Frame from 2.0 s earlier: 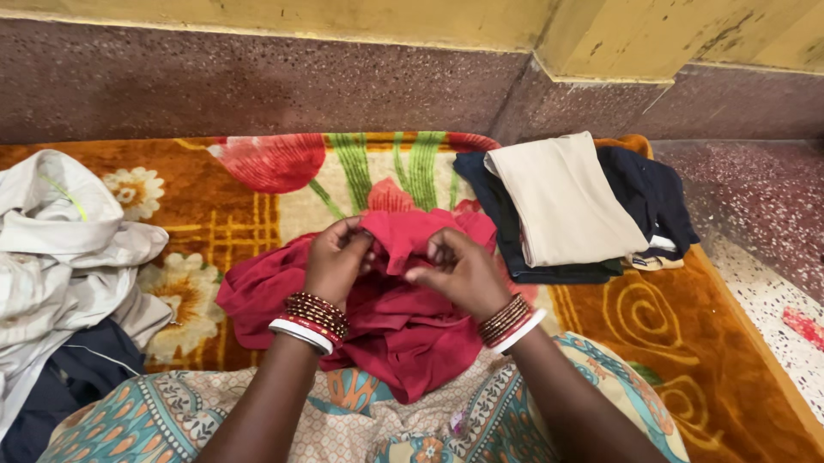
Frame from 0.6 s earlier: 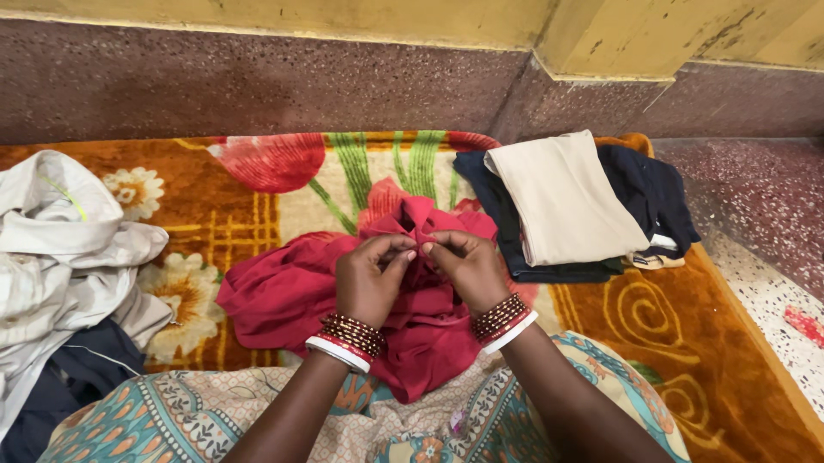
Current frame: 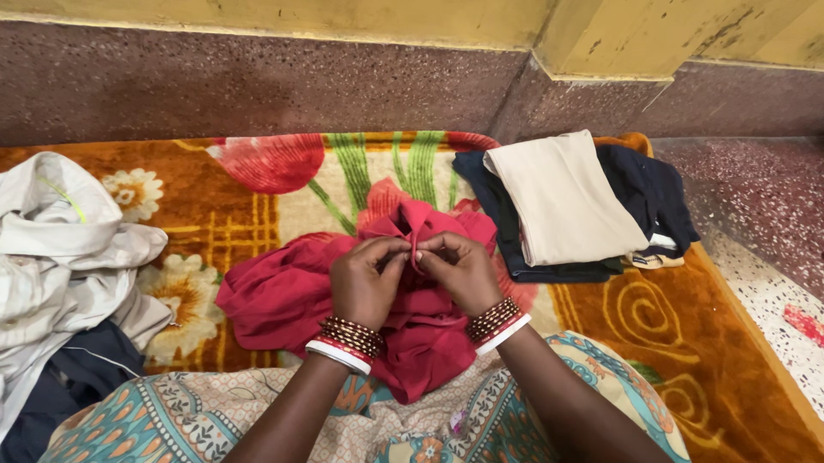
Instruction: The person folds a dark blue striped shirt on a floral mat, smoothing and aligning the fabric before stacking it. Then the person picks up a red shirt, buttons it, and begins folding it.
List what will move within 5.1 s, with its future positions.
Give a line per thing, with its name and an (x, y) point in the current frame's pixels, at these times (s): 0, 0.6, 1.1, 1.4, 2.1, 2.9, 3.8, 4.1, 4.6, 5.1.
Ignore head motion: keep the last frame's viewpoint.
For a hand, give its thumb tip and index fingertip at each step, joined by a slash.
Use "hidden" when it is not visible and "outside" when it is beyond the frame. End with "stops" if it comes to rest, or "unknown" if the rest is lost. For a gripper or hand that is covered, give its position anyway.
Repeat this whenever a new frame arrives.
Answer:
red button-up shirt: (389, 298) (391, 299) (393, 299) (391, 299) (391, 300) (395, 282) (384, 288) (383, 287) (384, 289) (389, 292)
left hand: (402, 252)/(403, 243) (397, 248)/(396, 243) (404, 249)/(402, 245) (403, 252)/(407, 255) (408, 261)/(405, 254) (335, 225)/(331, 207) (361, 224)/(374, 231) (365, 226)/(375, 236) (366, 222)/(371, 219) (407, 250)/(406, 242)
right hand: (421, 256)/(418, 251) (412, 258)/(414, 253) (417, 250)/(416, 252) (418, 251)/(421, 249) (461, 224)/(449, 230) (513, 199)/(510, 210) (425, 259)/(436, 239) (433, 247)/(436, 237) (415, 258)/(421, 246) (417, 255)/(422, 248)

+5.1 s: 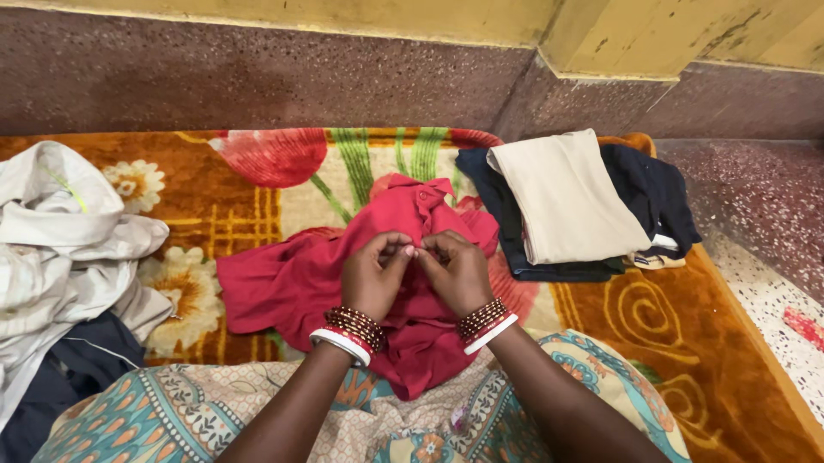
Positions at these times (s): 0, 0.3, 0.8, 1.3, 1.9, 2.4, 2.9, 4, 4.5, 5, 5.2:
left hand: (410, 248)/(409, 240) (401, 245)/(401, 244) (410, 253)/(407, 249) (411, 252)/(411, 247) (415, 252)/(412, 250) (401, 250)/(402, 245) (402, 252)/(400, 244) (379, 255)/(391, 244) (423, 276)/(415, 271) (398, 255)/(396, 259) (401, 254)/(394, 250)
right hand: (419, 253)/(424, 246) (430, 254)/(432, 234) (436, 244)/(443, 242) (425, 254)/(426, 247) (421, 258)/(426, 254) (411, 263)/(420, 259) (420, 252)/(415, 251) (493, 209)/(488, 202) (459, 221)/(451, 211) (429, 266)/(436, 247) (432, 254)/(434, 252)

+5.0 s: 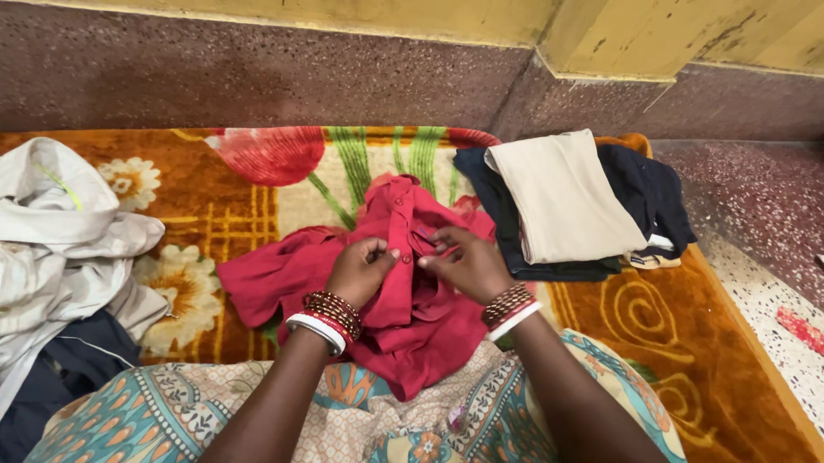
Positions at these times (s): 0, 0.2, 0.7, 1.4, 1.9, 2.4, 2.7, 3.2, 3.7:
left hand: (396, 253)/(395, 258) (399, 253)/(393, 248) (404, 260)/(401, 251) (408, 255)/(402, 248) (406, 251)/(403, 248) (401, 253)/(401, 246) (405, 253)/(405, 242) (407, 264)/(403, 263) (371, 236)/(379, 240)
right hand: (427, 264)/(435, 246) (430, 252)/(432, 250) (432, 250)/(433, 249) (425, 254)/(418, 248) (416, 257)/(419, 255) (416, 251)/(414, 254) (420, 251)/(418, 247) (474, 206)/(471, 201) (429, 258)/(444, 246)

